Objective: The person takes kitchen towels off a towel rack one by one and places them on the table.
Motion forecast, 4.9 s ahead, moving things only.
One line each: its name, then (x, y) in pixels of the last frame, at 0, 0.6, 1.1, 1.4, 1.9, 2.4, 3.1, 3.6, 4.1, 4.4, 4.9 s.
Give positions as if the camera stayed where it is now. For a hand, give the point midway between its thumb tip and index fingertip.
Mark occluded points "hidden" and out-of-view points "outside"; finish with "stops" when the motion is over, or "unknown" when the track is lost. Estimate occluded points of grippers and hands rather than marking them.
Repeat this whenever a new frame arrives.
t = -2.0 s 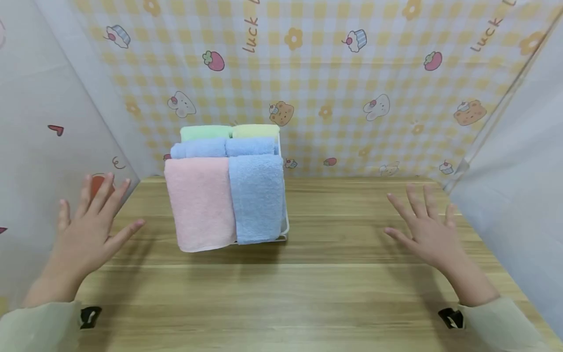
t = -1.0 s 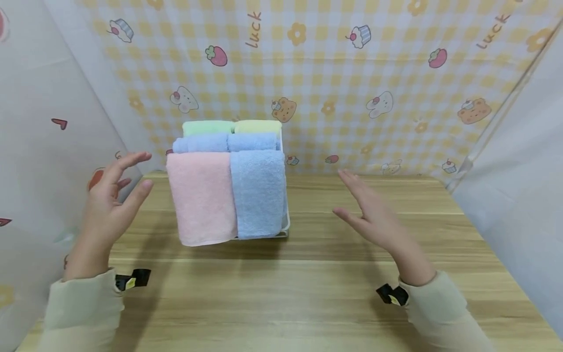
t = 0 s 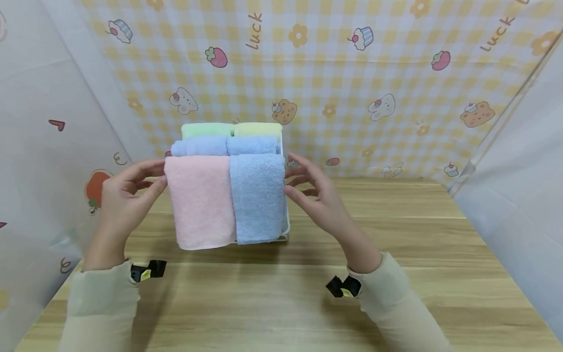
blue towel: (258, 198) (258, 198) (257, 198) (260, 198) (261, 196) (265, 184) (268, 169) (276, 159) (300, 139) (326, 132) (359, 146)
right hand: (283, 171) (267, 168) (259, 168) (260, 169) (262, 168) (273, 155) (284, 146) (297, 139) (333, 124) (361, 122) (386, 131)

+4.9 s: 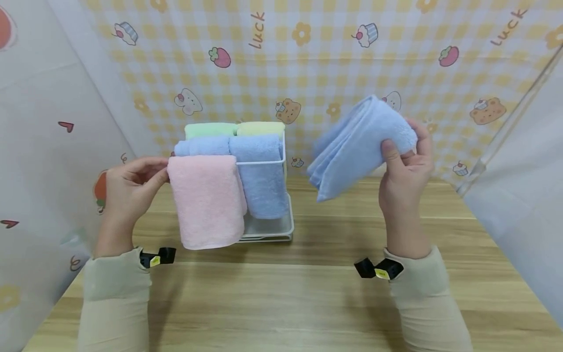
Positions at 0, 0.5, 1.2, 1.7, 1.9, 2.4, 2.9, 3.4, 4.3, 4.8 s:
blue towel: (362, 145) (350, 185) (319, 197) (315, 192) (315, 192) (314, 199) stops
right hand: (390, 129) (371, 155) (325, 175) (321, 172) (321, 174) (319, 184) (328, 183) (319, 175) (250, 182) (231, 172)

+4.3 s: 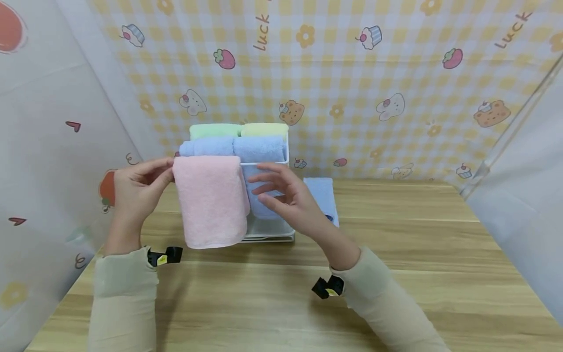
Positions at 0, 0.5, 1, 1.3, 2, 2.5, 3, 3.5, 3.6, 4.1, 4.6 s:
pink towel: (211, 201) (211, 201) (210, 201) (210, 202) (229, 199) (249, 194) (257, 189) (270, 165) (273, 163) (287, 157) (301, 151)
right hand: (254, 182) (235, 172) (216, 169) (213, 170) (236, 170) (260, 167) (272, 161) (297, 143) (300, 142) (321, 138) (339, 135)

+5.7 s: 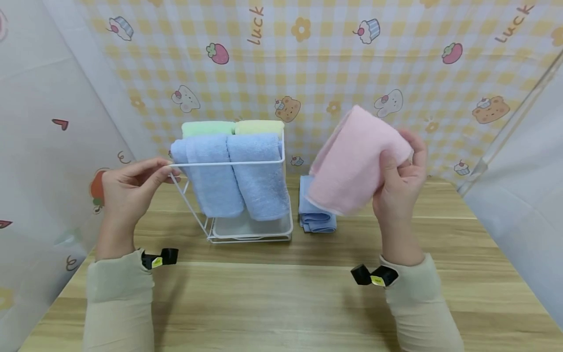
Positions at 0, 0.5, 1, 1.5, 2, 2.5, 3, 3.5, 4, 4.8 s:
pink towel: (355, 160) (360, 177) (360, 200) (355, 201) (356, 201) (358, 203) (356, 209) stops
right hand: (389, 138) (385, 163) (368, 179) (359, 181) (356, 182) (362, 185) (362, 180) (326, 164) (286, 141) (257, 142)

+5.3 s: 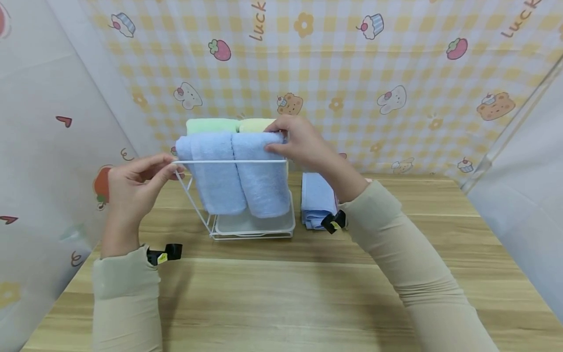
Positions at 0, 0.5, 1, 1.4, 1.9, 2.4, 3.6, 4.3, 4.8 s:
pale blue fluffy towel: (263, 174) (264, 171) (261, 166) (262, 157) (265, 141) (273, 124) (335, 103) (370, 151) (407, 182)
right hand: (261, 143) (263, 137) (264, 132) (273, 121) (288, 108) (306, 99) (376, 91) (405, 127) (439, 154)

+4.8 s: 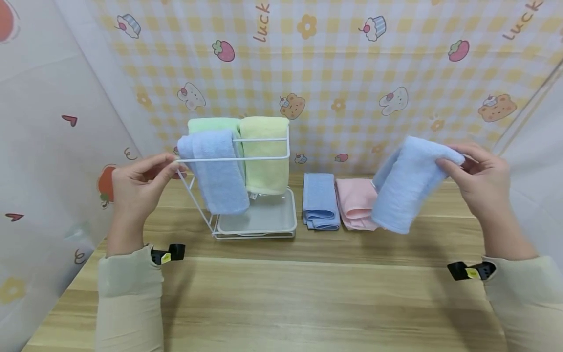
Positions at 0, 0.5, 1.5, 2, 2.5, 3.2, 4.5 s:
pale blue fluffy towel: (409, 182) (430, 210) (408, 207) (402, 205) (402, 209) (404, 211) (404, 202)
right hand: (441, 154) (446, 175) (412, 171) (404, 172) (398, 184) (400, 196) (320, 147)

